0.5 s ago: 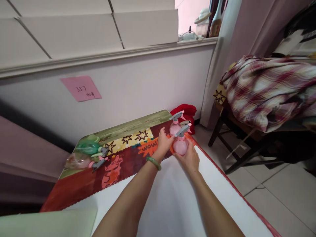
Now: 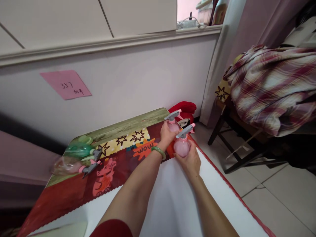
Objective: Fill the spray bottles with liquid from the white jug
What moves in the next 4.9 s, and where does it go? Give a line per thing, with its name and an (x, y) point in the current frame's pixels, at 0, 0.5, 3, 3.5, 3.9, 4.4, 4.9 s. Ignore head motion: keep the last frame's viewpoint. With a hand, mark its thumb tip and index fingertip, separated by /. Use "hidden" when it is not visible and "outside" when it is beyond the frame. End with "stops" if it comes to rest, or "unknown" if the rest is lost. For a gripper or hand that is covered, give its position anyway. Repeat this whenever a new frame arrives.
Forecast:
pink spray bottle: (182, 146) (174, 151) hidden (177, 157) stops
pink spray bottle: (168, 135) (160, 138) (167, 145) stops
pink spray bottle: (67, 166) (67, 166) (104, 205) outside outside outside outside
grey and pink spray head with tube: (89, 169) (89, 169) outside (138, 217) outside outside outside
right hand: (176, 153)/(188, 140) (169, 159)/(179, 143) unknown

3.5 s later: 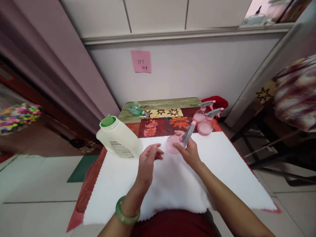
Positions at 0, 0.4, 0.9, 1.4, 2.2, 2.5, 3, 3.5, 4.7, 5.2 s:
pink spray bottle: (174, 144) (166, 159) (161, 165) (163, 161) (162, 161) (151, 160) (154, 150) (158, 153) (169, 144) (174, 141)
grey and pink spray head with tube: (188, 134) (185, 133) (185, 134) (186, 131) (193, 123) (218, 105) (192, 140) (194, 144) stops
left hand: (158, 146)/(161, 145) (171, 166)/(160, 152) (156, 160)/(164, 159) (150, 157)/(163, 154) (150, 155)/(165, 170) (143, 163)/(153, 160) (158, 159)/(152, 149) (164, 163)/(154, 151) (171, 155)/(165, 141) (104, 160)/(101, 158)
right hand: (174, 144)/(175, 136) (186, 131)/(180, 137) (181, 132)/(181, 148) (181, 128)/(181, 143) (188, 120)/(188, 137) (211, 101)/(208, 112) (193, 146)/(192, 141) (196, 148)/(195, 142) (166, 149)/(175, 136) unknown

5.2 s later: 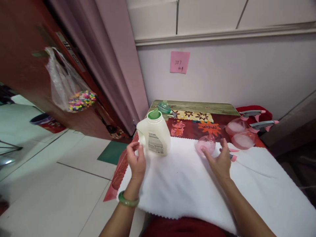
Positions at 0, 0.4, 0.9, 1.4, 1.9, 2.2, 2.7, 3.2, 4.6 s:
white plastic jug with green spout: (155, 134) (155, 135) (172, 135) (176, 138) (170, 133) (163, 135) (158, 138) (163, 132) (173, 125)
left hand: (142, 147)/(139, 144) (144, 133)/(144, 131) (153, 132)/(149, 126) (153, 144)/(159, 143) (146, 141)/(155, 134) (151, 149)/(152, 135) (148, 153)/(142, 141) (151, 150)/(145, 140) (162, 141)/(153, 132)

